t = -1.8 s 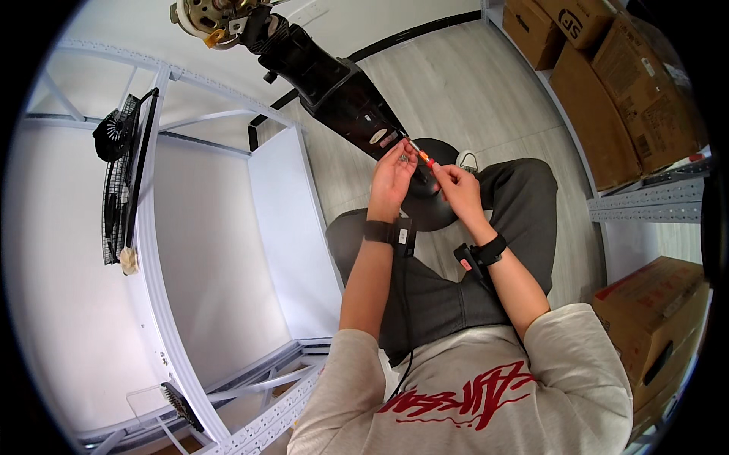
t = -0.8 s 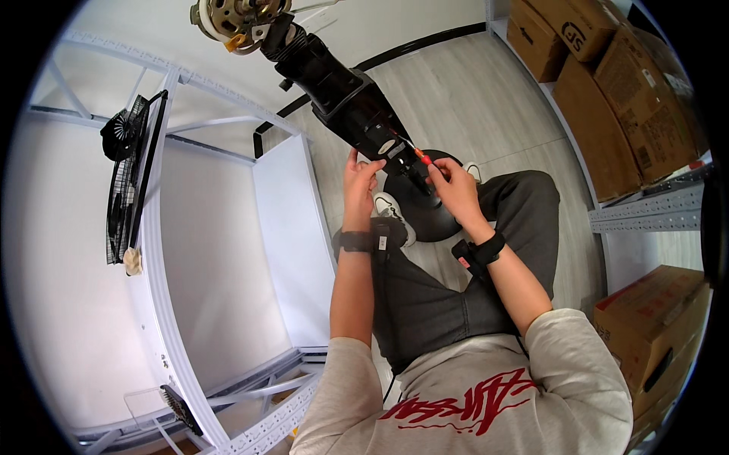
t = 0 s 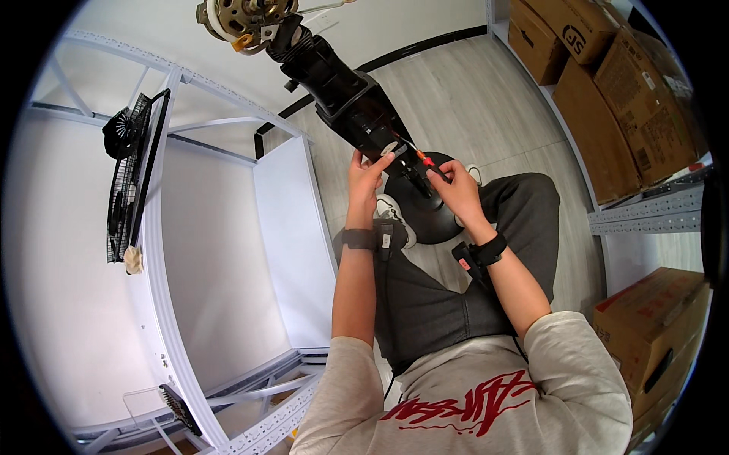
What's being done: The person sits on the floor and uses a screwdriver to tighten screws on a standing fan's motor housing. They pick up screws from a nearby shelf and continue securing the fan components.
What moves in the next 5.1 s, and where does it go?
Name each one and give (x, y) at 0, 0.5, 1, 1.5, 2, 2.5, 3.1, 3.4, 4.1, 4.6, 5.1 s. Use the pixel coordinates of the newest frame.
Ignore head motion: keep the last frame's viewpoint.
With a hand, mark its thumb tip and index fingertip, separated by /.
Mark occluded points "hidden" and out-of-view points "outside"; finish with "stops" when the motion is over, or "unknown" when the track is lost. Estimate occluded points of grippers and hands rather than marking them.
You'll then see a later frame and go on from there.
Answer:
red and black screwdriver: (427, 162) (426, 161) (425, 162) (426, 160) (427, 161) (427, 162) (416, 201) (410, 211) (413, 210) stops
left hand: (391, 156)/(374, 145) (391, 156)/(372, 144) (390, 157)/(373, 144) (390, 157)/(373, 144) (390, 157)/(372, 145) (387, 168)/(369, 146) (376, 182)/(378, 178) (375, 186)/(380, 183) (376, 189)/(382, 185) (380, 189)/(385, 187) (382, 190)/(385, 184)
right hand: (434, 166)/(438, 173) (427, 173)/(436, 176) (428, 173)/(435, 184) (432, 168)/(437, 169) (431, 166)/(439, 162) (433, 169)/(440, 170) (423, 207)/(428, 203) (416, 218)/(423, 214) (419, 216)/(425, 212) stops

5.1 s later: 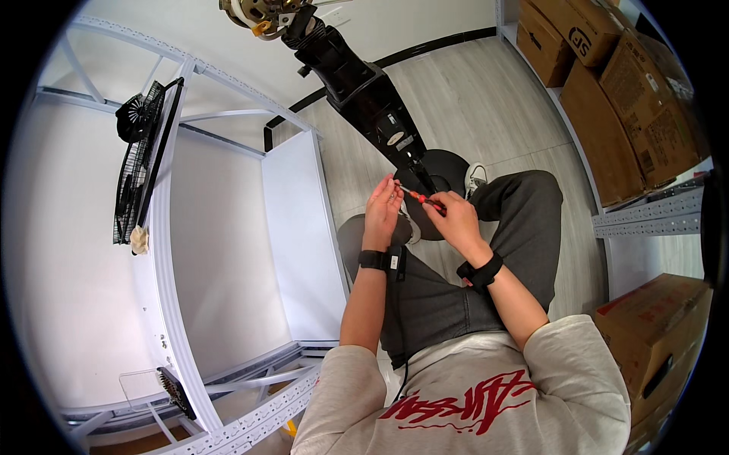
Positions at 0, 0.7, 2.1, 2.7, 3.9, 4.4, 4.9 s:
red and black screwdriver: (421, 199) (424, 192) (408, 176) stops
handful of small screws: hidden (392, 188) (382, 176) (384, 179) stops
left hand: (388, 181)/(391, 176) (392, 169)/(397, 170) (380, 164)/(380, 150) (385, 167)/(378, 146) stops
right hand: (428, 205)/(433, 199) (429, 199)/(432, 199) (410, 181)/(415, 182) (406, 183)/(410, 189) (410, 181)/(414, 190) stops

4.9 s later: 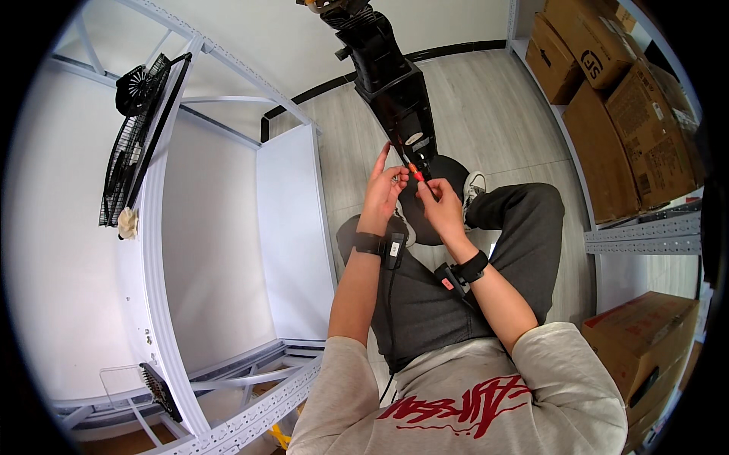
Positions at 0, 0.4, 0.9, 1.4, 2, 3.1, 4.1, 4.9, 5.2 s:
red and black screwdriver: (418, 176) (419, 176) (418, 175) (418, 174) (419, 174) (418, 174) (424, 202) stops
handful of small screws: (395, 180) (396, 179) (396, 179) (396, 179) (397, 180) (397, 181) (393, 187) (390, 198) (391, 196)
left hand: (400, 169)/(388, 146) (400, 169)/(388, 146) (400, 170)/(387, 146) (400, 169)/(387, 145) (400, 169)/(388, 146) (400, 170)/(389, 147) (391, 176)/(394, 171) stops
right hand: (423, 181)/(424, 190) (422, 182)/(423, 189) (420, 182)/(424, 191) (421, 180)/(421, 191) (426, 178)/(424, 191) (420, 180)/(421, 189) (427, 212)/(436, 209) (430, 217)/(438, 213) (432, 216)/(439, 209)

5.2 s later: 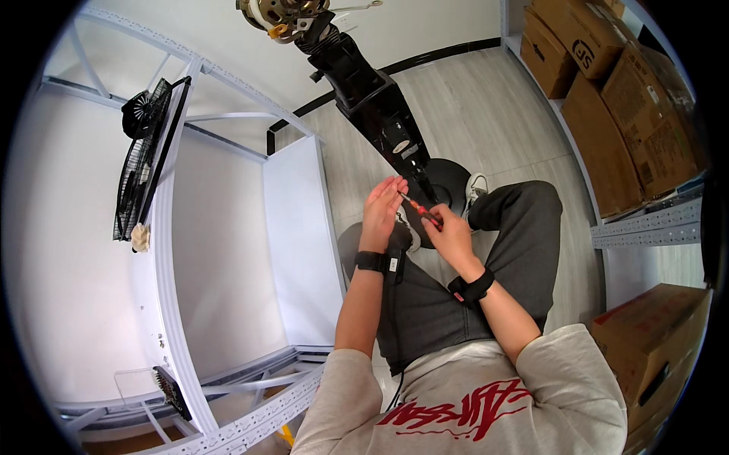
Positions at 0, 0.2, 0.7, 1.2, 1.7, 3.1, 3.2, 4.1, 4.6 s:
red and black screwdriver: (421, 210) (422, 207) (442, 167) (441, 150) (430, 136) stops
handful of small screws: (387, 202) (388, 198) (383, 188) hidden hidden hidden hidden hidden hidden
left hand: (391, 185)/(393, 178) (390, 181)/(393, 173) (380, 175)/(383, 167) (401, 147)/(372, 130) stops
right hand: (426, 221)/(433, 213) (427, 217)/(434, 211) (445, 180)/(454, 175) (447, 162)/(457, 157) (437, 146)/(446, 142) (434, 148)/(451, 148) stops

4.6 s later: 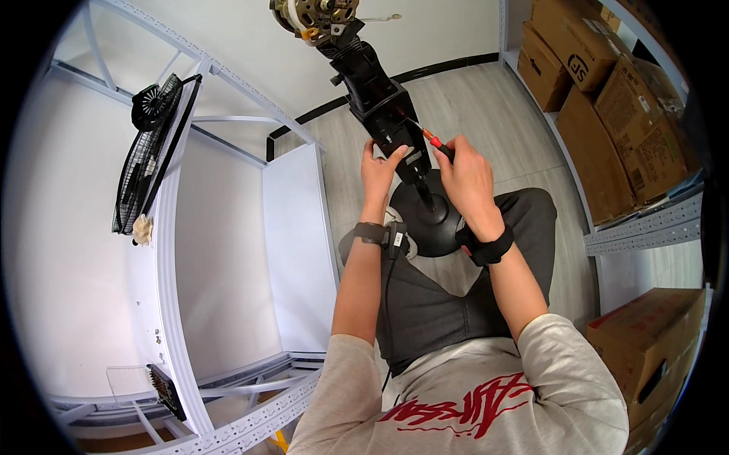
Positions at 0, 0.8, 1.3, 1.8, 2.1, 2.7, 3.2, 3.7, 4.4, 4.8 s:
red and black screwdriver: (435, 141) (417, 211) (422, 223) (419, 227) (419, 227) (422, 209) (421, 178) (411, 170) (402, 165) (405, 165)
handful of small screws: hidden (386, 207) (390, 219) (389, 223) (390, 222) (385, 205) hidden hidden hidden hidden
left hand: (405, 148)/(382, 139) (387, 198)/(391, 192) (389, 208)/(395, 202) (390, 212)/(393, 206) (391, 212)/(394, 206) (385, 189)/(390, 179) (395, 163)/(377, 143) (404, 149)/(375, 134) stops
right hand: (442, 152)/(454, 152) (425, 219)/(433, 212) (429, 231)/(437, 225) (426, 235)/(434, 228) (426, 236)/(434, 228) (428, 218)/(435, 209) (430, 193)/(436, 181) (419, 184)/(424, 172) (408, 180)/(417, 171) (408, 176)/(423, 171)

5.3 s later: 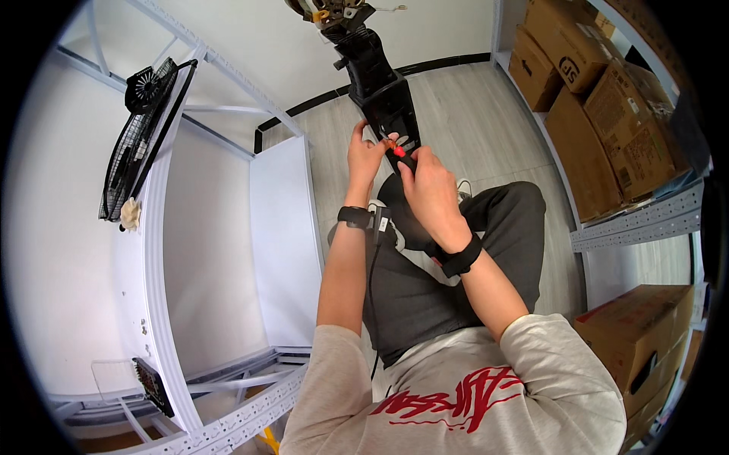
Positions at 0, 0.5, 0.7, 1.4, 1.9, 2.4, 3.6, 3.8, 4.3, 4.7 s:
red and black screwdriver: (399, 151) (398, 152) (397, 152) (400, 151) (398, 152) (396, 152) (407, 162) (410, 189) (409, 216) (408, 217)
left hand: (392, 140)/(364, 123) (394, 139)/(365, 124) (393, 139)/(365, 123) (393, 139)/(364, 123) (394, 139)/(365, 123) (393, 139)/(363, 123) (383, 156)/(376, 148) (375, 185)/(379, 179) (372, 198)/(382, 199) (377, 200)/(389, 203)
right hand: (403, 163)/(418, 161) (402, 161)/(418, 164) (400, 165)/(419, 165) (401, 162)/(417, 160) (403, 163)/(415, 162) (401, 163)/(411, 159) (411, 175)/(418, 166) (416, 198)/(420, 190) (415, 224)/(418, 217) (413, 225)/(416, 219)

